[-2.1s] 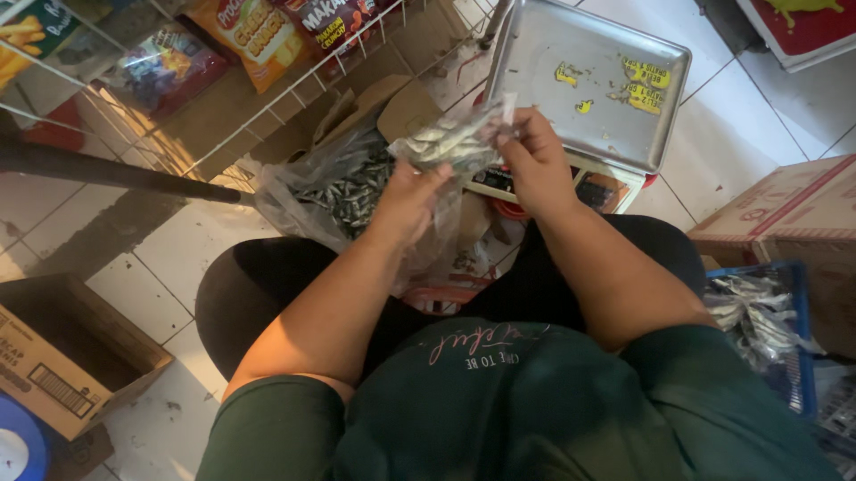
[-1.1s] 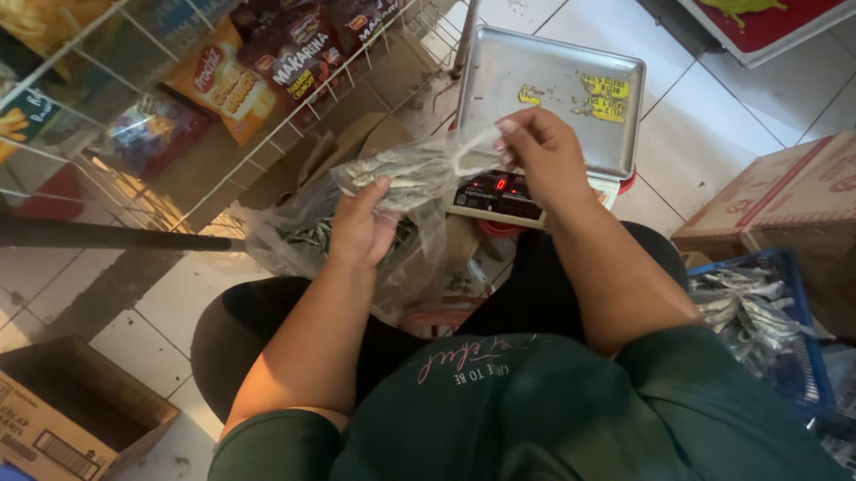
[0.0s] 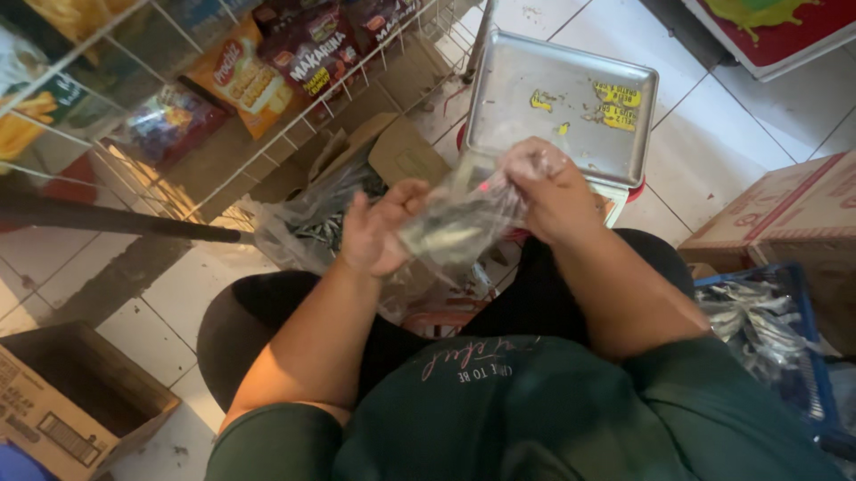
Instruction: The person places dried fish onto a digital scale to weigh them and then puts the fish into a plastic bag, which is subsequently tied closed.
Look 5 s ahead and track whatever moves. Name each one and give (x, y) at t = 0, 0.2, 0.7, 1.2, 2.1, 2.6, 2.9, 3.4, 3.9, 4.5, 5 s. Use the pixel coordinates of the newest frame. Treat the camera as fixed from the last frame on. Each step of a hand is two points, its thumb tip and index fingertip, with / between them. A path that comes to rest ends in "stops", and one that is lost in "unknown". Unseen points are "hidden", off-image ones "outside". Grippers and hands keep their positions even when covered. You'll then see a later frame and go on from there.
clear plastic bag of dried fish: (457, 223) (462, 264) (451, 239) (452, 257) (451, 250) (459, 258) (463, 258) (456, 255) (433, 255) (432, 269) (428, 257)
left hand: (377, 202)/(423, 189) (450, 248)/(481, 231) (453, 210)/(467, 224) (471, 232)/(472, 251) (460, 221)/(464, 243) (461, 240)/(461, 258) (460, 242)/(460, 260) (457, 230)/(461, 243) (445, 211)/(443, 237) (451, 229)/(440, 254) (434, 216)/(435, 221)
right hand: (504, 170)/(499, 169) (474, 224)/(466, 217) (498, 158)/(497, 136) (515, 138)/(517, 137) (477, 196)/(462, 184) (511, 154)/(511, 143) (470, 206)/(477, 197) (481, 182)/(476, 164) (470, 203)/(454, 183) (473, 208)/(453, 180) (466, 216)/(465, 230)

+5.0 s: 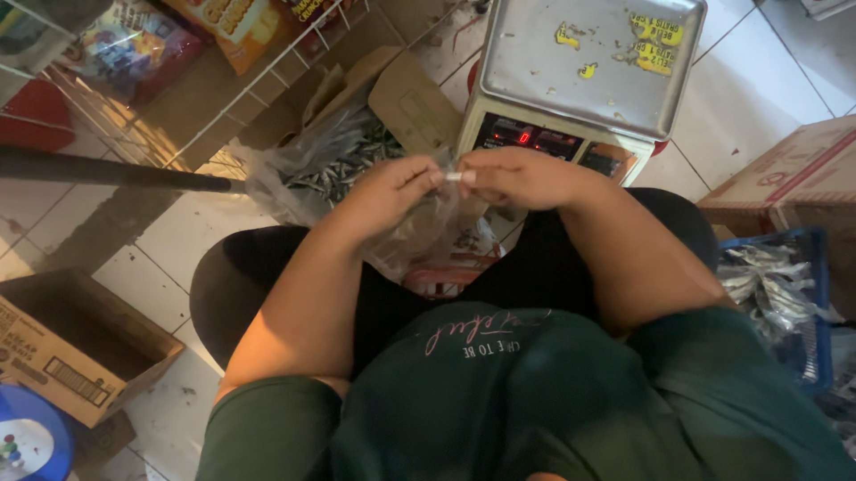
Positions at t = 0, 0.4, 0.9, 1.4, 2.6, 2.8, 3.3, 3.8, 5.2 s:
clear plastic bag of dried fish: (431, 224) (422, 221) (470, 250) (432, 207) (434, 211) (432, 209) (432, 208) (436, 205) (738, 340)
left hand: (436, 179)/(438, 185) (429, 155)/(429, 141) (448, 219)/(458, 210) (430, 153)/(428, 145) (437, 160)/(440, 154) (432, 158)/(437, 153) (427, 153)/(427, 151) (437, 157)/(449, 161) (401, 148)/(415, 152)
right hand: (473, 180)/(471, 195) (453, 171)/(436, 176) (470, 195)/(465, 194) (447, 163)/(449, 144) (446, 156)/(452, 147) (448, 154)/(449, 145) (439, 159)/(443, 147) (451, 140)/(451, 133) (716, 348)/(716, 350)

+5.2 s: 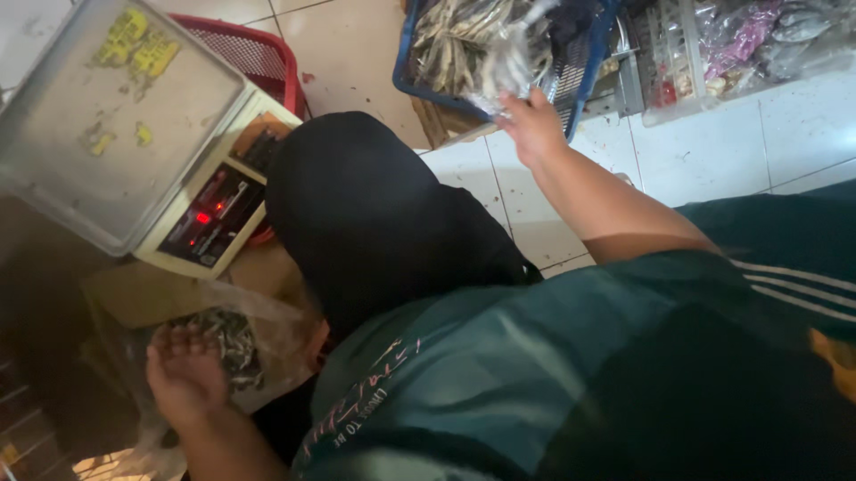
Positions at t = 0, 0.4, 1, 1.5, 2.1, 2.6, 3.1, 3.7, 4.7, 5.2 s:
clear plastic bag of dried fish: (508, 64) (488, 64) hidden hidden hidden hidden hidden hidden hidden hidden
handful of dried fish: hidden hidden hidden hidden hidden hidden hidden hidden (127, 137) (158, 126)
left hand: (149, 352)/(165, 332) (139, 366)/(155, 344) outside outside outside outside outside outside/(37, 468) (63, 434)/(62, 421) (72, 415)/(73, 401)
right hand: (503, 95)/(515, 85) (490, 88)/(497, 76) (207, 339)/(173, 332) (254, 327)/(244, 330) (242, 343)/(233, 347) (240, 345)/(233, 348) (240, 345)/(235, 348) (247, 323)/(242, 324) (129, 125)/(119, 105) (149, 95)/(125, 80)

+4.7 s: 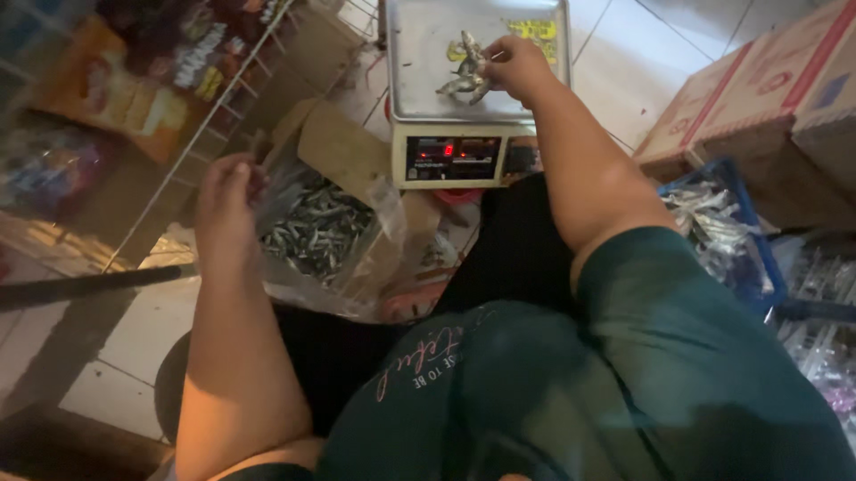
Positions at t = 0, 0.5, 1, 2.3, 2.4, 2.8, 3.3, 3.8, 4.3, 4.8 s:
handful of dried fish: (467, 73) (478, 86) (480, 90) (475, 96) stops
left hand: (241, 171)/(246, 162) (261, 168)/(267, 160) (265, 173)/(266, 163) (259, 172)/(263, 164) (261, 174)/(266, 166) (265, 181)/(258, 175) (238, 167)/(215, 150) (188, 185)/(173, 168) (196, 179)/(191, 166) (261, 165)/(252, 150)
right hand: (484, 72)/(489, 58) (502, 71)/(500, 51) (510, 88)/(509, 66) (428, 288)/(416, 282) (426, 286)/(418, 275) (430, 286)/(433, 277) (413, 262)/(401, 253) (317, 237)/(312, 233) (334, 227)/(330, 223) (497, 80)/(500, 73)

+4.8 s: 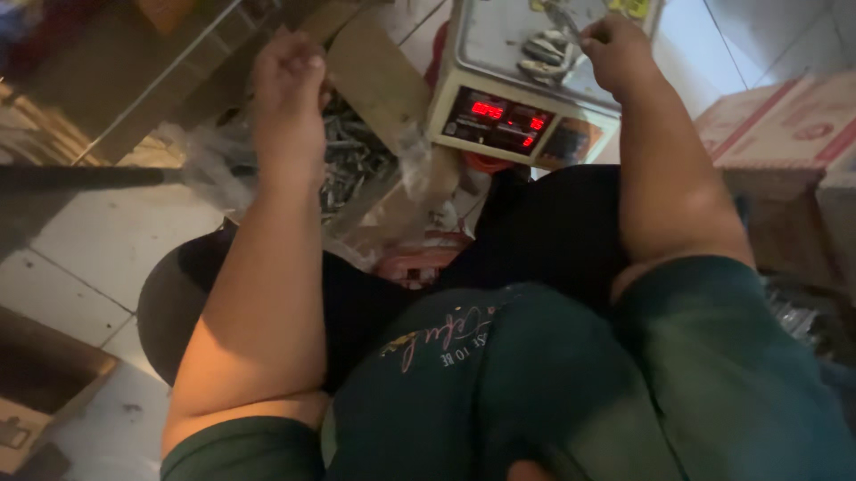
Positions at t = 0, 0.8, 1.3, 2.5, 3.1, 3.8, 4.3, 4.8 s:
small dried fish: hidden hidden hidden hidden hidden (334, 163) (590, 46) hidden
left hand: (312, 65)/(303, 42) (324, 65)/(315, 42) (311, 58)/(315, 43) (196, 100)/(203, 96) (187, 104)/(190, 99) (229, 81)/(228, 67) (295, 71)/(295, 54) (330, 80)/(332, 66)
right hand: (578, 45)/(583, 38) (554, 40)/(564, 39) (472, 97)/(476, 94) (326, 177)/(327, 175) (258, 136)/(254, 143) (338, 161)/(341, 152) (591, 28)/(600, 28) (563, 36)/(572, 40)

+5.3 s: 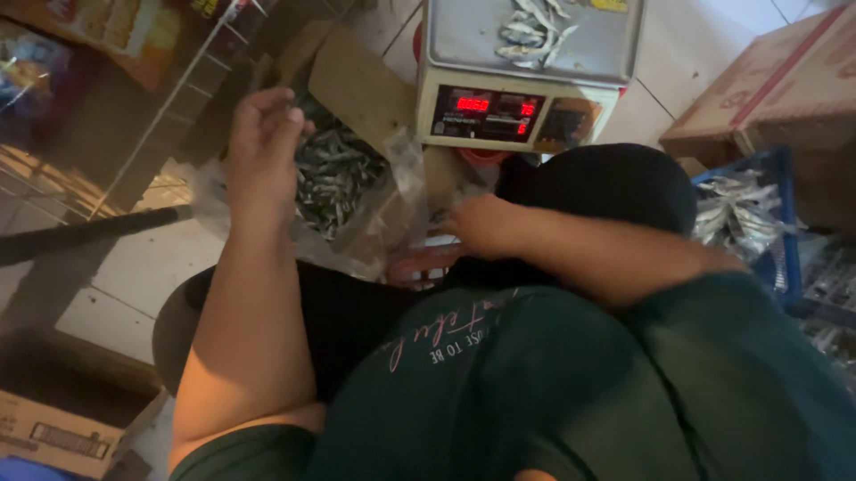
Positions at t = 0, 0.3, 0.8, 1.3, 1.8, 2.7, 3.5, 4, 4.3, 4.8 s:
empty clear plastic bag: hidden hidden hidden (799, 379) (697, 330) (708, 338) (749, 314) (540, 275) (446, 245) (394, 192)
left hand: (295, 119)/(289, 101) (298, 127)/(294, 109) (308, 133)/(289, 95) (612, 217)/(631, 194) (694, 291)/(700, 284) (673, 282)/(684, 271) (634, 246)/(648, 240) (508, 247)/(500, 177) (387, 178)/(392, 180) (345, 154)/(332, 145)
right hand: (456, 254)/(439, 234) (441, 246)/(429, 227) (445, 217)/(432, 201) (645, 348)/(652, 333) (657, 335)/(649, 322) (718, 350)/(715, 348) (767, 322)/(761, 318) (538, 209)/(535, 207) (455, 228)/(462, 191) (422, 180)/(427, 158)

